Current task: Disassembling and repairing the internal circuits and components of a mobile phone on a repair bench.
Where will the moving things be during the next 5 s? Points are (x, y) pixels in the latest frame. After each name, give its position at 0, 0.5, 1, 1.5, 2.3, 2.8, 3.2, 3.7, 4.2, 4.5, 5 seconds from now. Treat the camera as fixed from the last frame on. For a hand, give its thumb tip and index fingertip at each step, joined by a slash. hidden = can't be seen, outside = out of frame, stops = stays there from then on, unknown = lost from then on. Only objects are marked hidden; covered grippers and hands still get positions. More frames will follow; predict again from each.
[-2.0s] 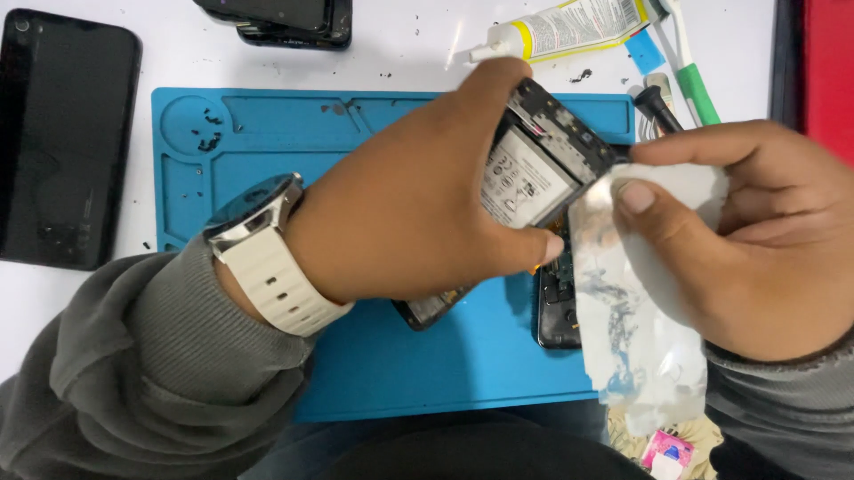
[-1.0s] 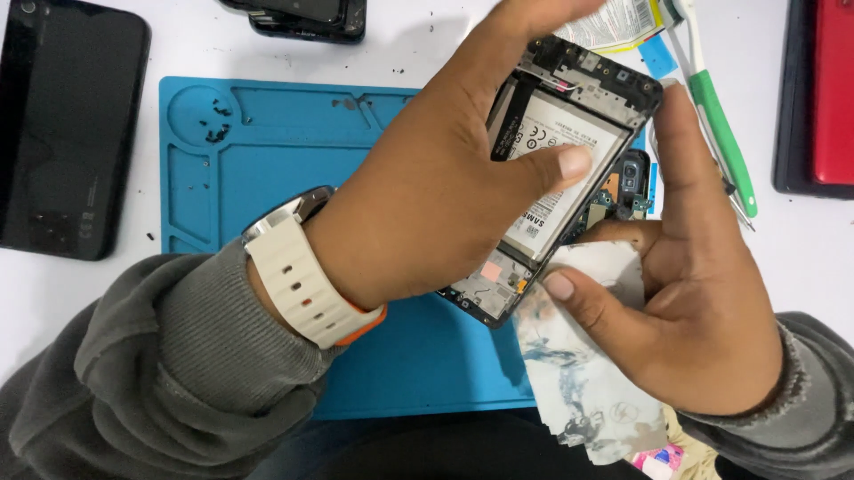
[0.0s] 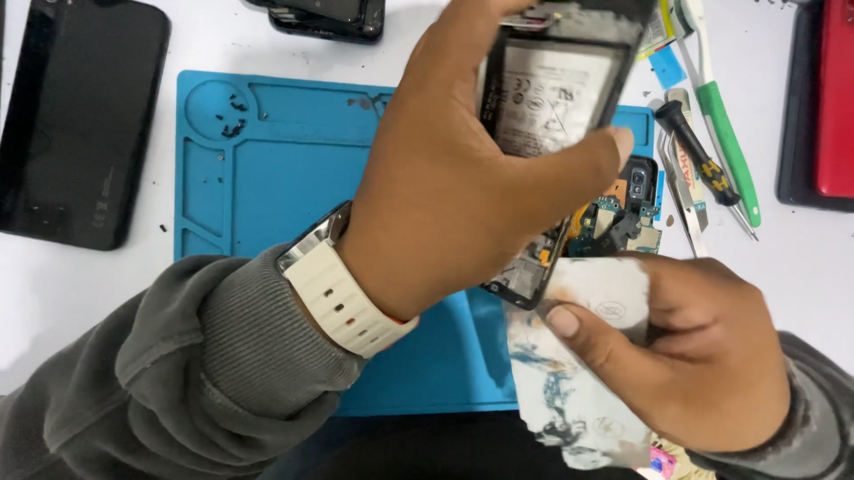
phone midframe chassis: (554, 140) (540, 152) (439, 155) hidden hidden (486, 200) (460, 233) (451, 242) (450, 241) (445, 242) (422, 201)
black phone display panel: hidden (585, 173) (479, 128) (513, 113) (517, 167) (547, 194) (527, 207) (523, 219) (526, 223) (520, 225) (516, 191)
silver Samsung battery: (554, 107) (525, 65) hidden hidden hidden hidden hidden hidden hidden hidden hidden
stained white plastic pry sheet: (576, 363) (565, 348) (525, 370) (547, 337) (596, 330) (649, 324) (643, 310) (644, 260) (649, 255) (651, 248) (680, 223)
left hand: (608, 130)/outside (600, 79)/outside outside/(511, 7) outside (477, 24)/(586, 86) (486, 24)/(544, 61) (505, 43)/(565, 78) (518, 55)/(584, 88) (566, 62)/(595, 91) (531, 45)/(592, 88) outside/(581, 27)
right hand: (560, 311)/(582, 326) (553, 344)/(570, 301) (558, 312)/(560, 253) (589, 271)/(624, 249) (618, 250)/(638, 223) (646, 237)/(652, 201) (637, 226)/(637, 191) (648, 182)/(651, 146) (650, 178)/(656, 139) (656, 172)/(661, 131) (707, 169)/(674, 121)

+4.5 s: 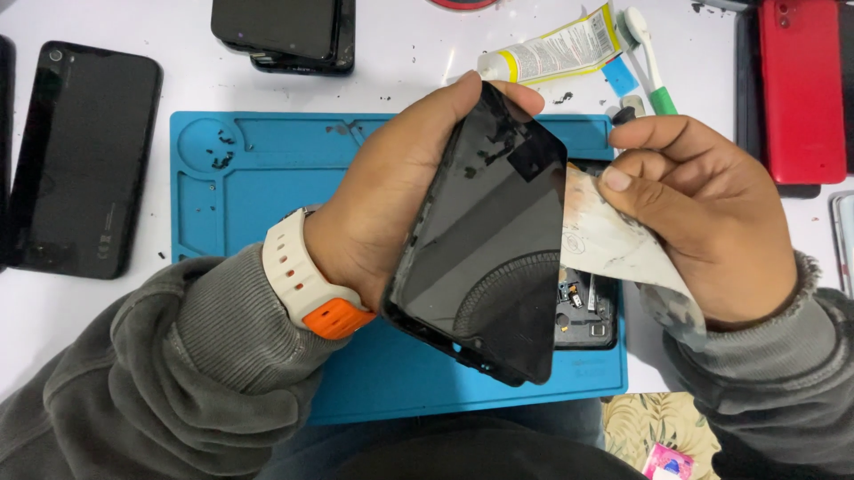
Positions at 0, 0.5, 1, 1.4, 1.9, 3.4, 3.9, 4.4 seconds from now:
phone midframe chassis: (419, 253) (389, 218) (445, 214) (487, 208) (485, 197) (473, 172) (471, 178) (425, 128)
black phone display panel: (486, 233) (470, 204) (505, 198) (539, 185) (656, 114) hidden (735, 13) (722, 82)
stained white plastic pry sheet: (617, 247) (641, 222) (684, 138) (658, 119) stops
left hand: (478, 76)/(536, 109) (448, 39)/(510, 63) (440, 47)/(483, 69) (418, 50)/(491, 79) (429, 45)/(489, 72) (439, 37)/(517, 84) (427, 42)/(496, 117) (351, 2)/(444, 55)
right hand: (609, 178)/(611, 140) (655, 172)/(622, 130) (674, 97)/(783, 30) (594, 235)/(605, 203) (706, 201)/(683, 128) unknown

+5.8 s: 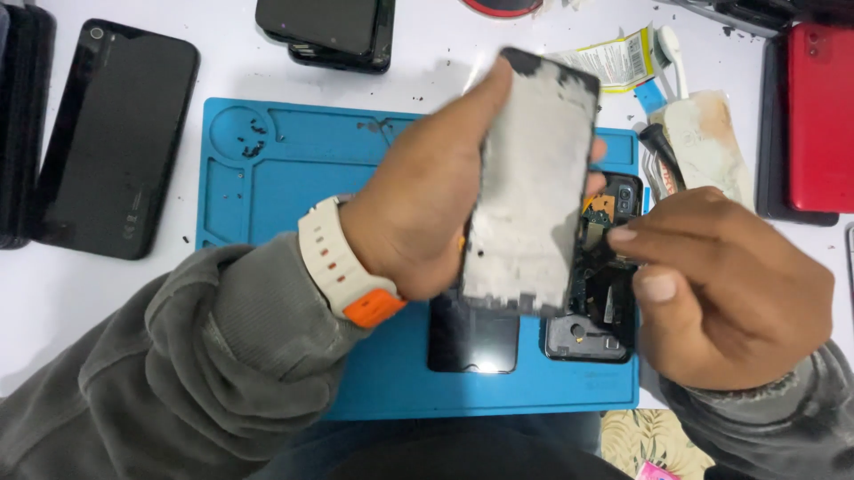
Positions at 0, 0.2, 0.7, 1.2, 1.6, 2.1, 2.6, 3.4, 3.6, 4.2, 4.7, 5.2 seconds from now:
phone midframe chassis: (531, 184) (543, 211) (539, 202) (542, 193) (704, 114) (605, 112) (618, 141) (578, 227) (550, 241) (537, 246) stops
silver Samsung battery: hidden hidden hidden hidden (658, 126) (573, 119) (576, 150) (553, 223) (528, 246) (517, 251) stops
metal tweezers: (654, 176) (654, 176) (654, 176) (654, 176) (654, 176) (654, 176) (702, 162) hidden (710, 248) (650, 272) (626, 265) (637, 257)
small orange button flex cable: hidden hidden hidden hidden hidden hidden (674, 132) (646, 248) (597, 264) (582, 268) stops
left hand: (498, 60)/(599, 120) (526, 87)/(599, 161) (526, 77)/(579, 87) (508, 68)/(596, 143) (531, 53)/(535, 95) (555, 120)/(546, 103) (565, 146)/(566, 139) (558, 207)/(547, 212) (533, 220)/(520, 224) (525, 227)/(511, 226) (513, 224)/(504, 224) (520, 225)/(510, 221)
right hand: (651, 269)/(620, 239) (676, 221)/(644, 210) (654, 206)/(651, 188) (544, 353)/(544, 262) (830, 146)/(777, 84) (758, 128)/(759, 127) (696, 178)/(707, 189) (735, 235)/(690, 216) (688, 282)/(642, 263) (673, 307)/(619, 282) (651, 303)/(607, 276) (651, 303)/(608, 273)

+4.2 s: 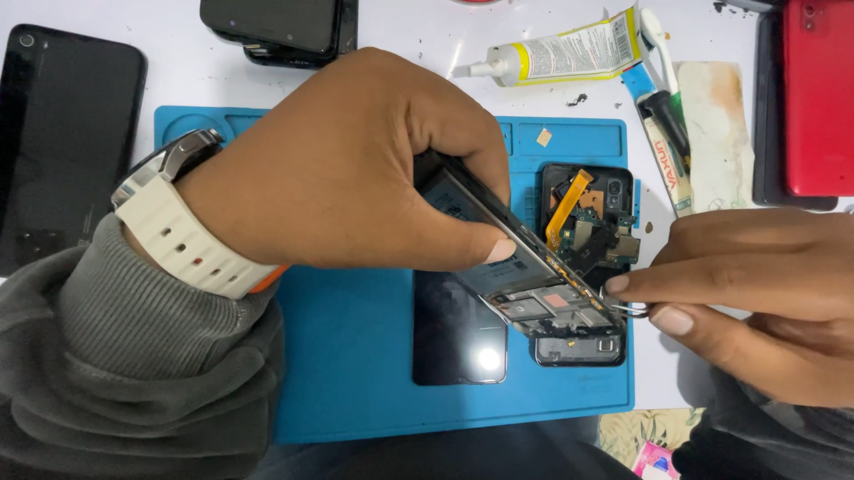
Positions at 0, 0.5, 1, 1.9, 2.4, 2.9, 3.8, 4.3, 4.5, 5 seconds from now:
phone midframe chassis: (518, 253) (512, 249) (515, 250) (503, 285) (494, 287) (492, 274) (493, 249) (496, 133) (503, 141) (532, 146)
silver Samsung battery: (496, 260) (491, 257) (497, 254) (486, 278) (477, 281) (479, 268) (469, 245) (466, 136) (468, 141) (503, 149)
metal tweezers: (636, 309) (607, 302) (619, 295) (604, 328) (593, 321) (670, 341) (662, 348) (617, 292) (620, 293) (629, 222)
small orange button flex cable: (567, 277) (566, 275) (569, 269) (568, 306) (571, 300) (569, 289) (609, 241) (584, 231) (586, 230) hidden
thin white antenna cable: hidden hidden hidden hidden hidden hidden hidden (449, 188) (460, 201) (507, 208)
left hand: (504, 233)/(488, 233) (492, 229)/(481, 229) (499, 230)/(488, 226) (495, 261)/(487, 252) (488, 261)/(483, 247) (490, 250)/(488, 231) (485, 217)/(466, 213) (477, 91)/(447, 98) (491, 105)/(463, 103) (492, 90)/(482, 114)
right hand: (668, 309)/(610, 284) (645, 306)/(597, 278) (645, 307)/(598, 275) (633, 321)/(586, 295) (647, 315)/(597, 290) (609, 338)/(598, 276) (636, 263)/(643, 253) (603, 248)/(610, 234) (608, 255)/(610, 236) (620, 214)/(646, 179)

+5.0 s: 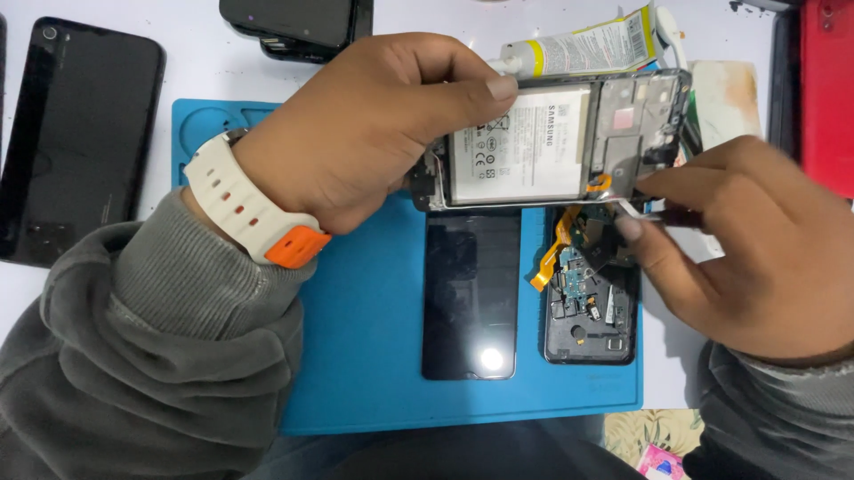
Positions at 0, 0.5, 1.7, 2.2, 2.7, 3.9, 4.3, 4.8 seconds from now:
phone midframe chassis: (547, 144) (558, 131) (514, 110) (506, 121) (509, 122) (464, 92) (464, 96) (471, 102)
silver Samsung battery: (518, 147) (536, 139) (515, 121) (509, 136) (538, 138) (654, 202) (608, 250) (595, 280)
metal tweezers: (654, 215) (738, 235) (552, 270) (552, 265) (607, 262) (764, 266) (685, 312) (638, 349)
left hand: (509, 88)/(497, 112) (516, 105)/(510, 111) (490, 62)/(539, 94) (453, 53)/(558, 91) (497, 63)/(565, 88) (433, 15)/(519, 46) (436, 22)/(521, 50) (447, 27)/(528, 55)
right hand: (632, 213)/(658, 179) (782, 210)/(756, 209) (565, 315)/(531, 324) (535, 332)/(528, 306) (603, 307)/(596, 261) (790, 274)/(737, 224) (702, 362)/(667, 318) (693, 414)/(642, 366)

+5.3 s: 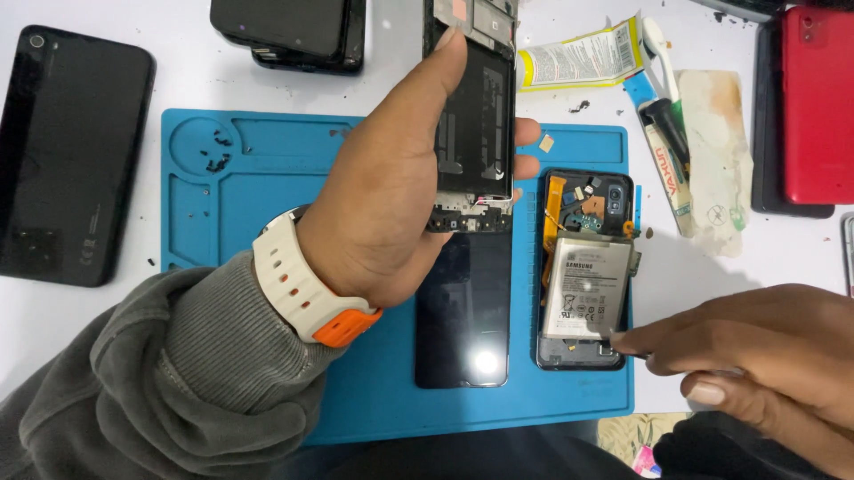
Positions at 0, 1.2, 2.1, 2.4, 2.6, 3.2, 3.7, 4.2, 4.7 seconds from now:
phone midframe chassis: (472, 109) (567, 214) (550, 224) (547, 225) (547, 225) (515, 173) (499, 154) (503, 161) (508, 164)
metal tweezers: (647, 356) (719, 195) (680, 215) (684, 213) (683, 213) (713, 207) (735, 290) (723, 211) (741, 245)
thin white antenna cable: hidden (614, 245) (567, 270) (566, 269) (565, 269) (581, 247) (585, 374) (585, 280) (626, 308)
left hand: (451, 40)/(521, 63) (543, 236)/(561, 224) (528, 221)/(506, 219) (529, 224)/(503, 218) (531, 221)/(503, 218) (501, 175)/(490, 178) (484, 142)/(437, 142) (489, 146)/(489, 146) (493, 147)/(504, 148)
right hand: (693, 384)/(644, 363) (670, 195)/(662, 149) (625, 227)/(621, 198) (620, 232)/(618, 218) (623, 229)/(625, 222) (670, 229)/(670, 240) (691, 299)/(700, 324) (680, 239)/(681, 240) (691, 265)/(699, 282)

